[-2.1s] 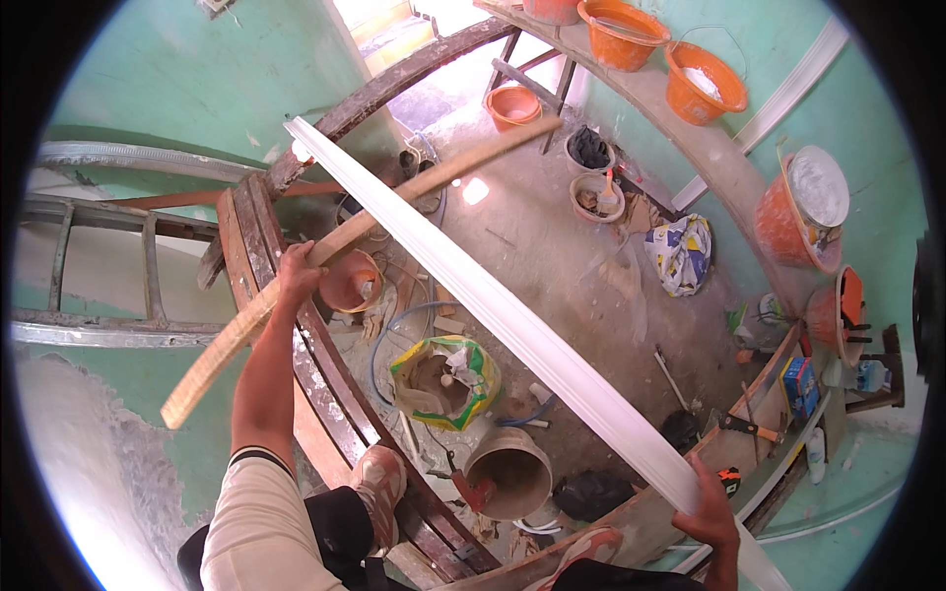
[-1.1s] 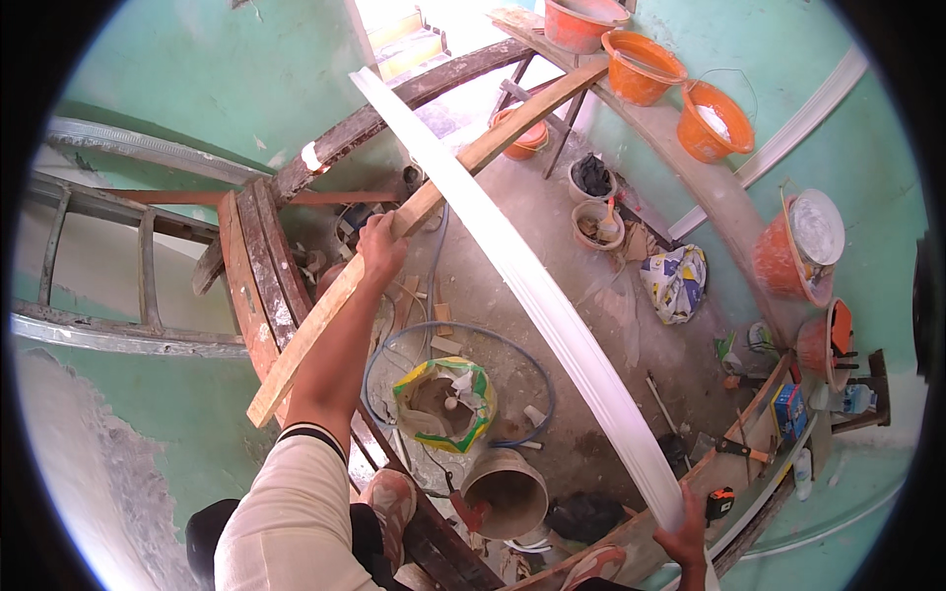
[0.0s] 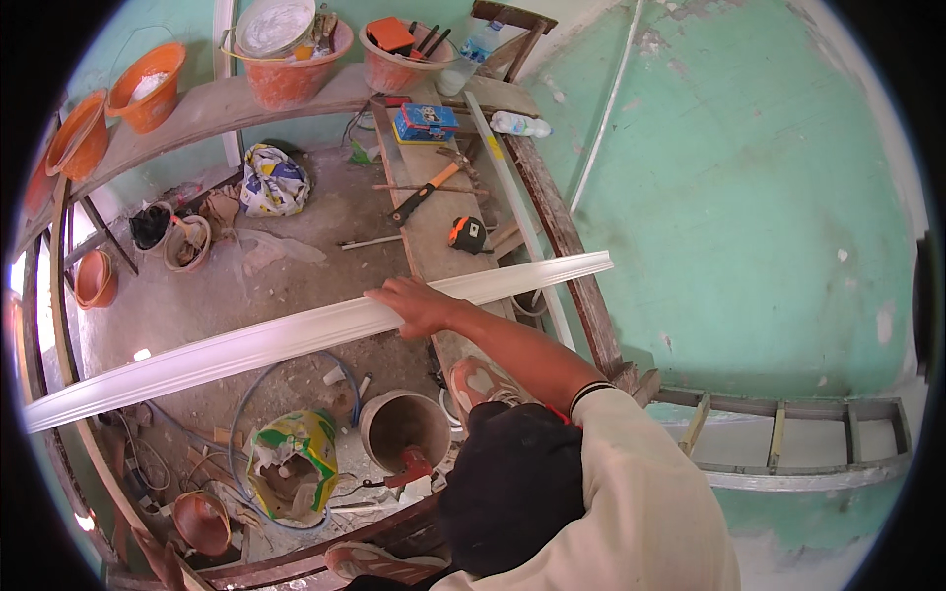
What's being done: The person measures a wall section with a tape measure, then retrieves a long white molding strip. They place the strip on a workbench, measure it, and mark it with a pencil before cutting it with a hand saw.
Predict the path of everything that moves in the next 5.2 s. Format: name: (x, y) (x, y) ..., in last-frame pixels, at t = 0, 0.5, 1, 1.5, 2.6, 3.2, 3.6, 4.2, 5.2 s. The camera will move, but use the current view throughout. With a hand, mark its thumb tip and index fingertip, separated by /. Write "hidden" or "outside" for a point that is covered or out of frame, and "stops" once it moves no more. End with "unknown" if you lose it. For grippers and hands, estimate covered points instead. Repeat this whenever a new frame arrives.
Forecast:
long white molding strip: (303, 332) (315, 323) (414, 300) (432, 291) (447, 275) (442, 277) (439, 278) (427, 276) (403, 276)
light wooden batten: (74, 392) (61, 377) (71, 341) stops
metal channel with yellow label: (526, 229) (526, 229) (542, 247) (530, 226) (571, 250) (564, 244) (563, 235) (555, 229) (581, 203)
left hand: (166, 547)/(130, 523) (147, 534)/(120, 521) (215, 369)/(211, 330) (391, 296)/(365, 292) (382, 292)/(360, 282) (393, 289)/(375, 280) (390, 285)/(371, 282) (395, 288)/(378, 273) (469, 250)/(455, 217)
right hand: (405, 328)/(370, 292) (402, 329)/(384, 287) (557, 336)/(572, 325) (548, 325)/(556, 327) (579, 304)/(593, 302) (581, 302)/(590, 307) (580, 299)/(589, 302) (576, 300)/(588, 302) (514, 292)/(513, 290)

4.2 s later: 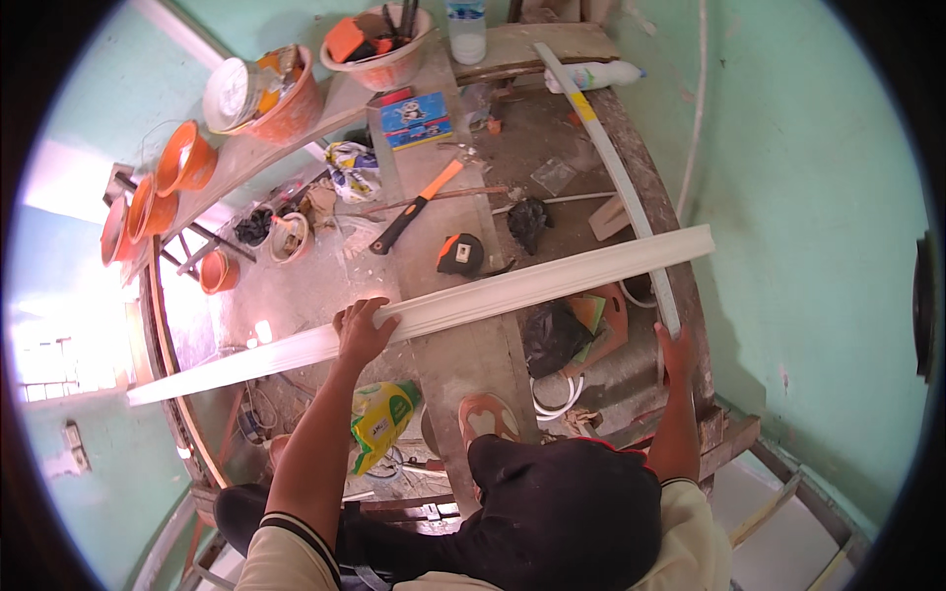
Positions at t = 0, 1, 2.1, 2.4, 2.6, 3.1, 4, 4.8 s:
long white molding strip: (406, 318) (356, 334) stops
metal channel with yellow label: (640, 225) (630, 208) stops
left hand: (395, 319)/(383, 302) (477, 276)/(459, 236) (425, 293)/(456, 291) (412, 306)/(414, 306) (408, 308)/(409, 324) (419, 320)/(420, 322) stops
right hand: (659, 325)/(682, 325) (513, 339)/(514, 335) (455, 358)/(443, 316) (492, 318)/(492, 310) (497, 326)/(499, 319) (492, 331)/(493, 325) (491, 333)/(494, 327) (481, 309)/(482, 305)

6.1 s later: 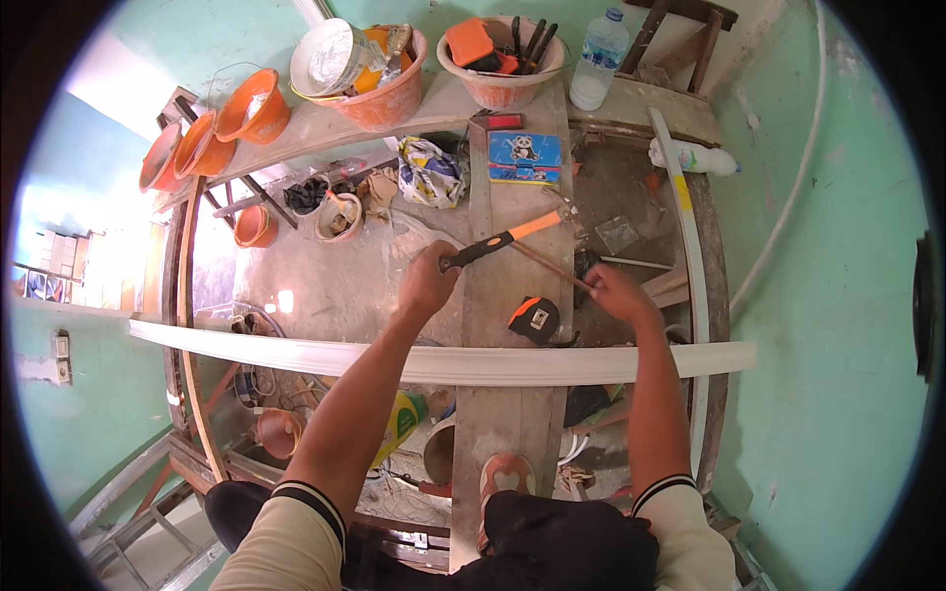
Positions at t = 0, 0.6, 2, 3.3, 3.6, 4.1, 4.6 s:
thin rusty saw blade: (544, 263) (622, 318) (531, 237) (497, 263) (492, 292) (569, 344) (721, 285)
steel try square with red handle: (479, 165) (481, 166) (268, 354) (341, 427) (359, 431) (467, 411) (681, 289)
left hand: (459, 272)/(453, 254) (482, 231)/(463, 227) (222, 411)/(234, 402) (240, 435)/(263, 429) (233, 412)/(262, 417) (345, 358)/(367, 365) (596, 254)/(569, 182)
right hand: (595, 295)/(596, 287) (656, 375)/(653, 369) (563, 278)/(561, 263) (491, 346)/(487, 349) (480, 398)/(475, 391) (529, 452)/(530, 425) (661, 370)/(646, 361)

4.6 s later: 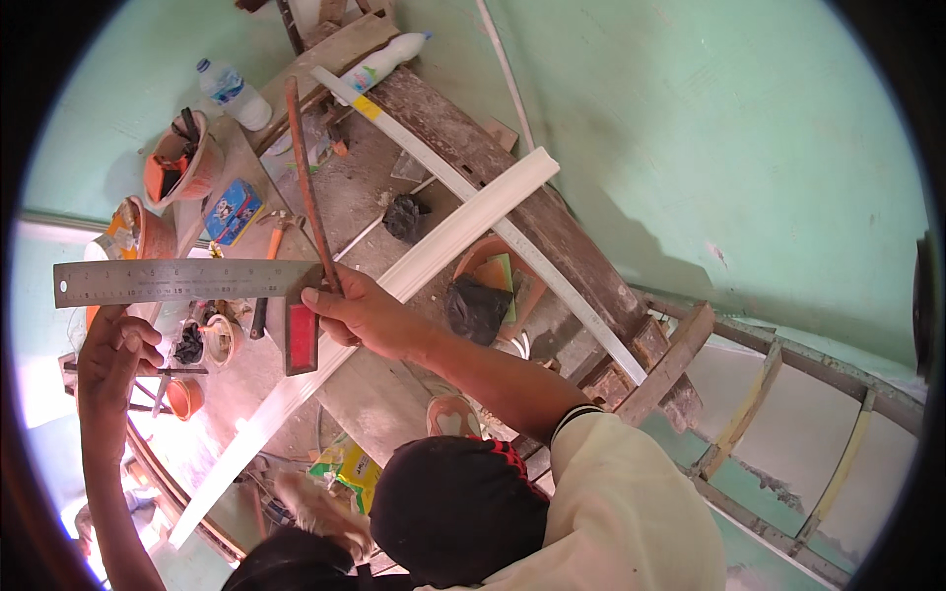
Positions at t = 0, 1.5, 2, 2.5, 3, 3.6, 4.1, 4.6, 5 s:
orange and black tape measure: (312, 307) (312, 307) (312, 307) (312, 307) (312, 307) (325, 304) (424, 327) (372, 346) (389, 360)
thin rusty saw blade: (307, 189) (528, 291) (515, 291) (378, 240) (279, 296) (296, 281) stops
steel try square with red handle: (192, 279) (450, 318) (427, 312) (313, 321) (242, 368) (240, 298) (247, 261) stops
left hand: (134, 330)/(139, 292) (446, 342)/(456, 342) (440, 333)/(458, 344) (326, 336)/(344, 328) (231, 361)/(242, 362) (235, 284)/(245, 280) (258, 266)/(265, 262) (355, 356)/(372, 346) (365, 367)/(375, 353)
right hand: (311, 294)/(306, 296) (513, 359)/(510, 362) (495, 370)/(490, 363) (413, 272)/(416, 263) (309, 277)/(301, 265) (337, 314)/(313, 292) (417, 308)/(413, 318) (371, 362)/(361, 327) (378, 360)/(370, 344)

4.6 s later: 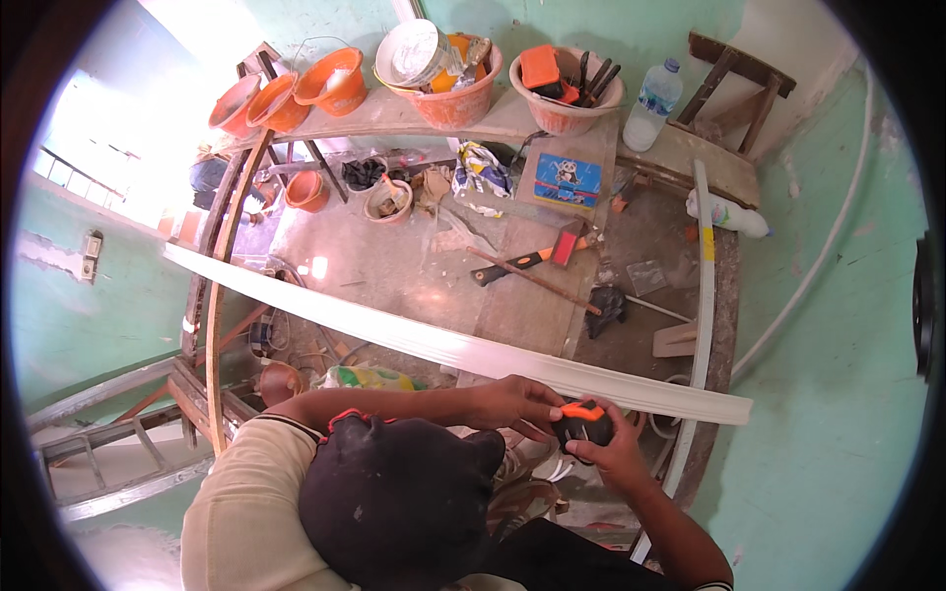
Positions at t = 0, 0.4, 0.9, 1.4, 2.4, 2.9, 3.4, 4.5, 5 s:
orange and black tape measure: (582, 426) (575, 443) (667, 437) (698, 445) (750, 433) (689, 439) hidden hidden (748, 459)
left hand: (558, 414)/(563, 412) (558, 430)/(562, 421) (398, 296)/(399, 282) (320, 297)/(333, 293) (283, 296)/(285, 293) (289, 333)/(294, 326) (280, 329)/(285, 330) (280, 331)/(284, 328) (250, 320)/(254, 318)
right hand: (576, 440)/(585, 401) (577, 440)/(571, 415) (661, 443)/(667, 416) (691, 449)/(691, 441) (744, 438)/(746, 426) (682, 441)/(680, 425) (746, 461)/(741, 460) (779, 465)/(774, 460) (752, 465)/(750, 461)

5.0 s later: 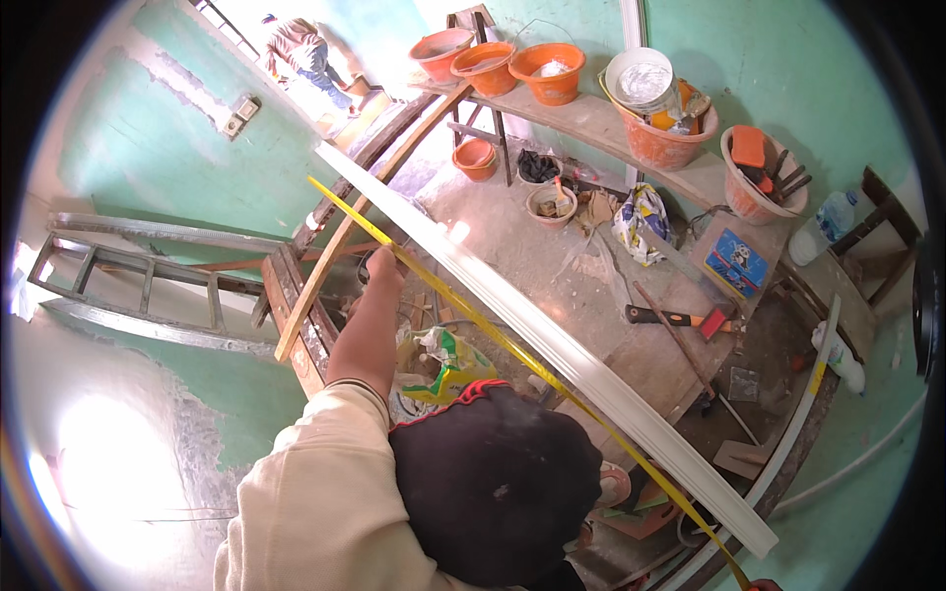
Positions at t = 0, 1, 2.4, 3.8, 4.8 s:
orange and black tape measure: (754, 587) (766, 583) (770, 581) (753, 578) (725, 525)
left hand: (389, 244)/(394, 245) (416, 265)/(420, 266) (420, 262)/(426, 262) (413, 251)/(415, 250) (433, 259)/(437, 255)
right hand: outside/(754, 590) (768, 585)/(767, 579) (770, 584)/(771, 577) (753, 579)/(753, 572) (713, 532)/(724, 516)

